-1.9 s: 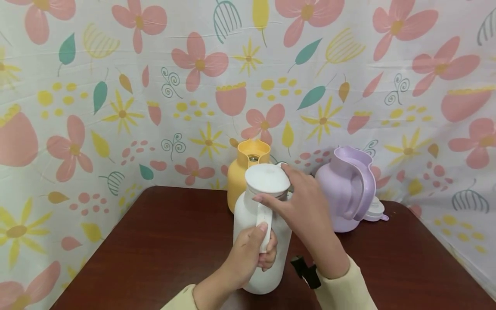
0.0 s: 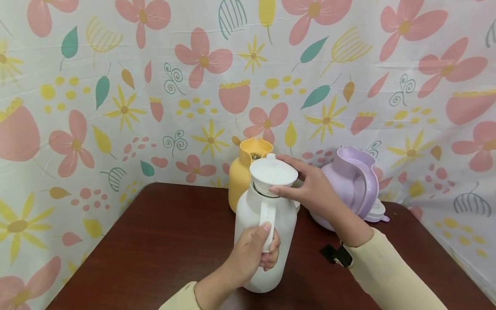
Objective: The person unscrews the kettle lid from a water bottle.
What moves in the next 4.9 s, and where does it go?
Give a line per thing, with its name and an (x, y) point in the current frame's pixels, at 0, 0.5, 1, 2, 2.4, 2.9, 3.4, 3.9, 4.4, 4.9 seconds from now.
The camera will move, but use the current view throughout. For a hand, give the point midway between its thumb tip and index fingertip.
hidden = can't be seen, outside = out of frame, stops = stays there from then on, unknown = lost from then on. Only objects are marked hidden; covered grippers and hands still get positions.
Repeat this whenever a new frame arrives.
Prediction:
white kettle lid: (274, 175) (279, 169) (296, 169) (322, 203) (338, 223) (327, 245) (314, 263) (311, 267) (303, 269) (304, 273)
right hand: (282, 172) (287, 164) (305, 162) (330, 197) (345, 215) (338, 235) (324, 259) (320, 264) stops

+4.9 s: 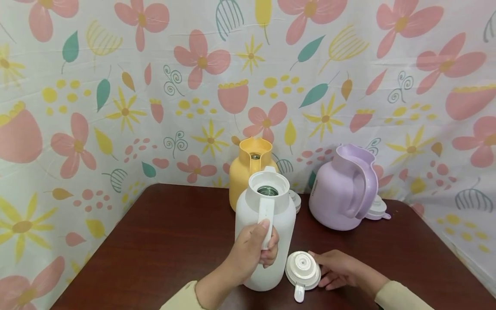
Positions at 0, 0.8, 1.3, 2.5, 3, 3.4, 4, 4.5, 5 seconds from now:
white thermos kettle: (265, 231) (265, 231) (266, 231) (264, 231) (255, 230) (244, 228) (218, 217) (198, 204) (187, 191)
white kettle lid: (302, 270) (303, 269) (304, 270) (302, 269) (295, 269) (284, 264) (260, 253) (238, 237) (224, 221)
left hand: (276, 235) (277, 236) (281, 240) (277, 238) (265, 237) (250, 234) (216, 217) (192, 199) (177, 182)
right hand: (319, 262) (326, 262) (320, 270) (313, 271) (305, 271) (296, 267) (271, 255) (249, 240) (232, 226)

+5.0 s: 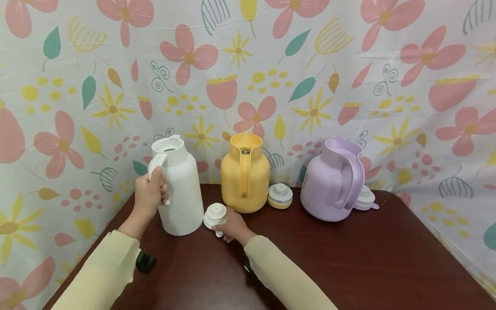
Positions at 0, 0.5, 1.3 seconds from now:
white thermos kettle: (177, 187) (170, 176) hidden
white kettle lid: (216, 216) (208, 205) (206, 194)
left hand: (166, 178) (159, 165) unknown
right hand: (224, 221) (216, 212) unknown

